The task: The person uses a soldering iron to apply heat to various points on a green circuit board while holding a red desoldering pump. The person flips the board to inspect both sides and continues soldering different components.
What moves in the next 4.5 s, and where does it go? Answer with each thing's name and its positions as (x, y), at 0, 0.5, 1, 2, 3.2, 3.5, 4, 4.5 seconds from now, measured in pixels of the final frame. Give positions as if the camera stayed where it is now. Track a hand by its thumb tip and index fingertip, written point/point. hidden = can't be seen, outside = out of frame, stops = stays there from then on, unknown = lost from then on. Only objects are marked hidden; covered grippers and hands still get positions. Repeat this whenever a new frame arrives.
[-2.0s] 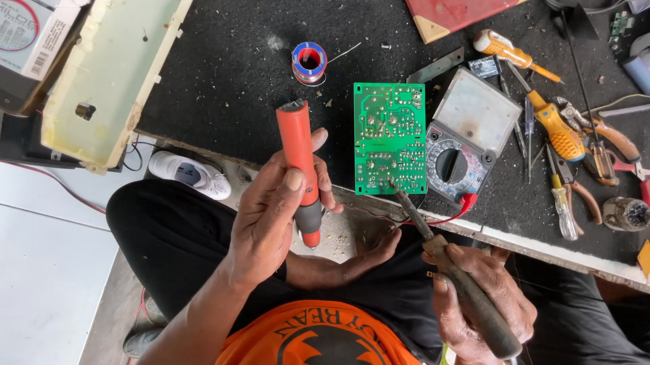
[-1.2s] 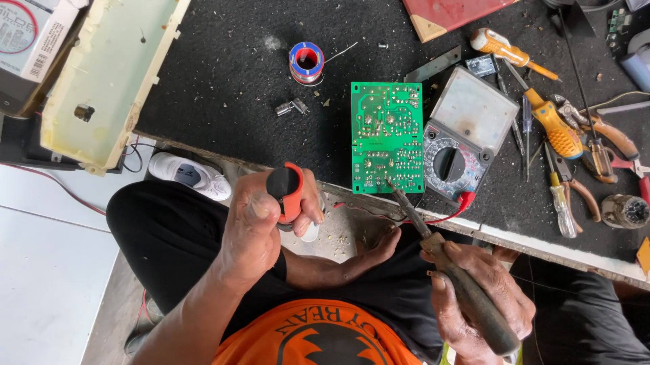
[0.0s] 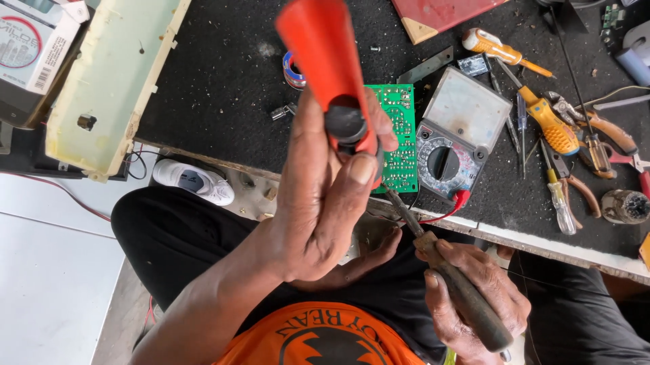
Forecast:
red desoldering pump: (345, 117) (367, 110) (386, 118) (346, 112) (377, 115) (383, 122) (334, 130) (264, 217)
soldering iron with wooden handle: (445, 268) (445, 266) (447, 267) (445, 267) (446, 266) (446, 266) (486, 282) (457, 281)
left hand: (359, 166)/(355, 80) (368, 157)/(349, 63) (383, 166)/(378, 82) (358, 151)/(372, 99) (370, 159)/(396, 95) (377, 162)/(403, 97) (357, 185)/(362, 89) (262, 240)/(306, 225)
right hand: (430, 272)/(441, 246) (432, 271)/(441, 247) (430, 273)/(441, 246) (433, 268)/(443, 252) (431, 268)/(444, 251) (432, 269)/(444, 250) (471, 287)/(490, 261) (440, 287)/(457, 262)

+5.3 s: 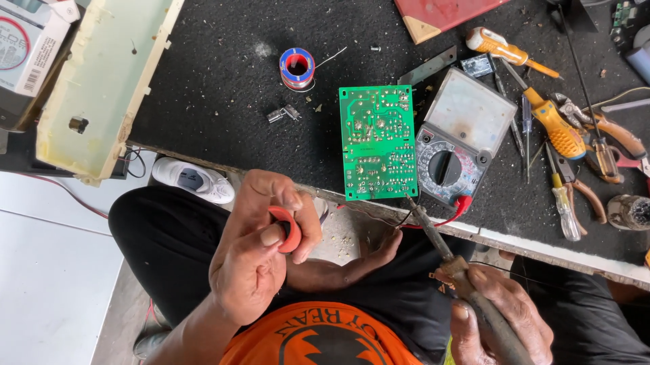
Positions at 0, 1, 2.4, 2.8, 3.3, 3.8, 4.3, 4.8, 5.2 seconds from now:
red desoldering pump: (284, 229) (326, 248) (324, 354) (329, 261) (357, 232) (320, 195) (318, 162) (310, 192) (341, 296)
soldering iron with wooden handle: (467, 288) (433, 295) (454, 291) (452, 285) (476, 285) (479, 282) (457, 242) (485, 240) (517, 235)
green circuit board: (378, 143) (378, 143) (378, 143) (378, 143) (378, 143) (381, 144) (380, 145) (387, 165) (432, 246)
left hand: (275, 228)/(292, 211) (292, 227)/(300, 189) (373, 321)/(385, 288) (356, 233)/(351, 217) (397, 225)/(380, 203) (349, 186)/(338, 149) (353, 162)/(345, 138) (351, 186)/(348, 161) (371, 256)/(372, 250)
right hand: (457, 302)/(474, 274) (425, 328)/(436, 322) (451, 321)/(474, 282) (443, 305)/(461, 270) (469, 303)/(489, 271) (465, 302)/(501, 280) (426, 245)/(457, 232) (450, 253)/(482, 232) (457, 307)/(534, 243)

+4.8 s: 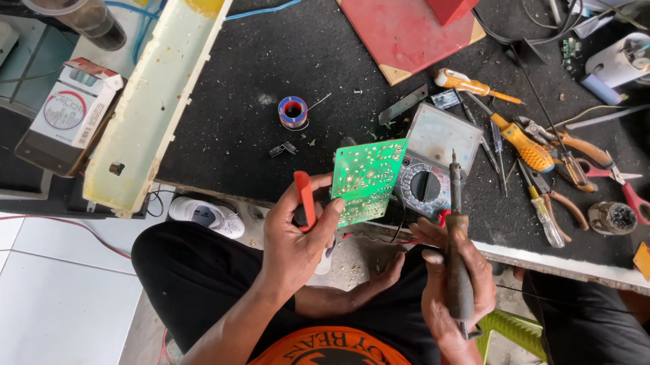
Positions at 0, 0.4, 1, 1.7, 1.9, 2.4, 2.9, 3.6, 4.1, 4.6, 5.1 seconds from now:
red desoldering pump: (306, 211) (334, 295) (325, 294) (333, 277) (337, 274) (329, 257) (321, 225) (316, 185) (316, 181) (322, 178) (323, 181)
soldering iron with wooden handle: (459, 243) (485, 236) (486, 255) (490, 259) (484, 256) (474, 224) (461, 213) (435, 271) (427, 268) (418, 272) (413, 269)
green circuit board: (366, 182) (403, 246) (393, 246) (397, 244) (399, 246) (398, 236) (382, 217) (365, 187) stops
left hand: (340, 204)/(337, 183) (359, 261)/(356, 252) (371, 296)/(364, 297) (362, 286)/(377, 303) (378, 284)/(385, 289) (364, 273)/(360, 191) (357, 236)/(361, 182) (346, 189)/(351, 147) (345, 189)/(353, 164) (348, 188)/(356, 165) (349, 191)/(357, 155)
right hand: (431, 257)/(455, 236) (439, 304)/(502, 243) (431, 322)/(506, 263) (432, 320)/(508, 271) (427, 321)/(501, 269) (428, 268)/(480, 222) (426, 247)/(460, 201) (425, 285)/(441, 264) (420, 285)/(441, 264) (408, 285)/(425, 270) (403, 281)/(422, 264)

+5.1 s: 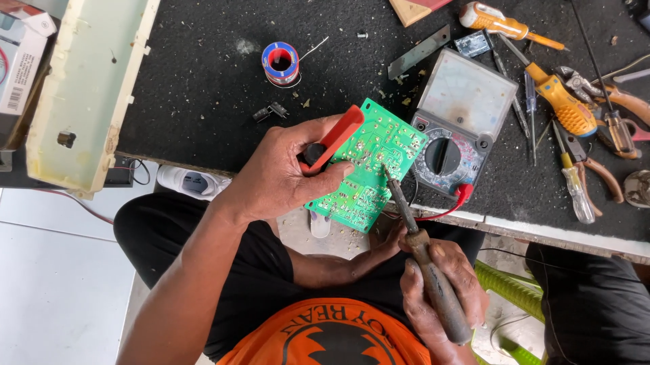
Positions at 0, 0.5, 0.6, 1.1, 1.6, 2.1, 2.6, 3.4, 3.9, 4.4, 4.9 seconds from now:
soldering iron with wooden handle: (424, 255) (418, 253) (418, 253) (416, 254) (407, 252) (415, 252) (414, 252) (455, 258) (413, 252) stops
right hand: (411, 268)/(435, 251) (408, 264)/(429, 252) (408, 264)/(429, 253) (405, 264)/(427, 255) (392, 264)/(411, 253) (400, 265)/(424, 254) (400, 265)/(422, 253) (438, 274)/(467, 267) (399, 266)/(422, 255) stops

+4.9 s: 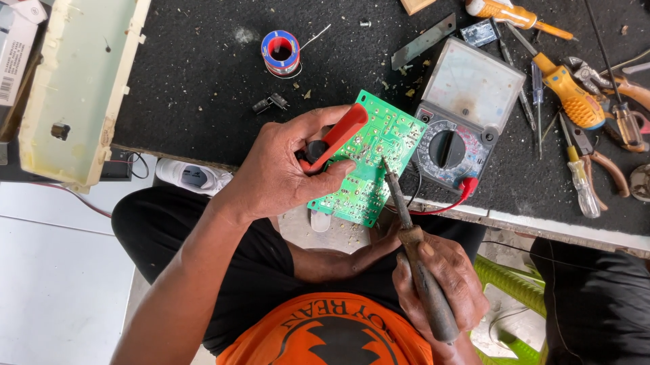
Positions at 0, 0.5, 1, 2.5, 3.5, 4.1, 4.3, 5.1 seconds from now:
soldering iron with wooden handle: (415, 247) (416, 248) (413, 247) (411, 245) (407, 247) (409, 245) (444, 251) (412, 247)
right hand: (403, 261)/(424, 250) (402, 261)/(424, 249) (399, 260)/(418, 250) (397, 261)/(418, 249) (392, 262)/(413, 250) (398, 264)/(421, 257) (427, 270)/(454, 259) (397, 261)/(420, 250)

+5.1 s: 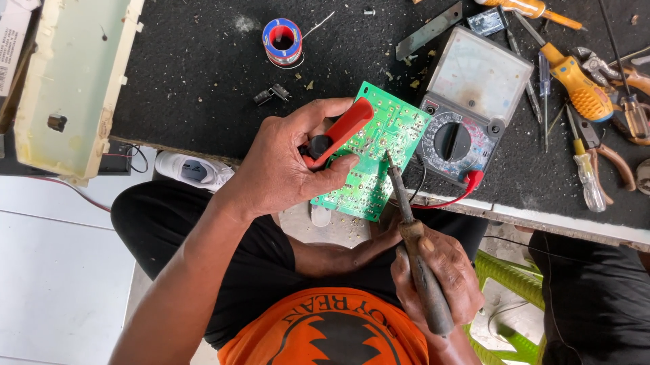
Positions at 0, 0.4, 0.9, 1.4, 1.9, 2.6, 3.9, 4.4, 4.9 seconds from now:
right hand: (400, 256)/(424, 244) (401, 255)/(423, 245) (405, 257)/(427, 245) (404, 257)/(427, 246) (399, 258)/(420, 246) (404, 255)/(427, 247) (417, 254)/(440, 239) (418, 254)/(443, 243) (415, 257)/(439, 245)

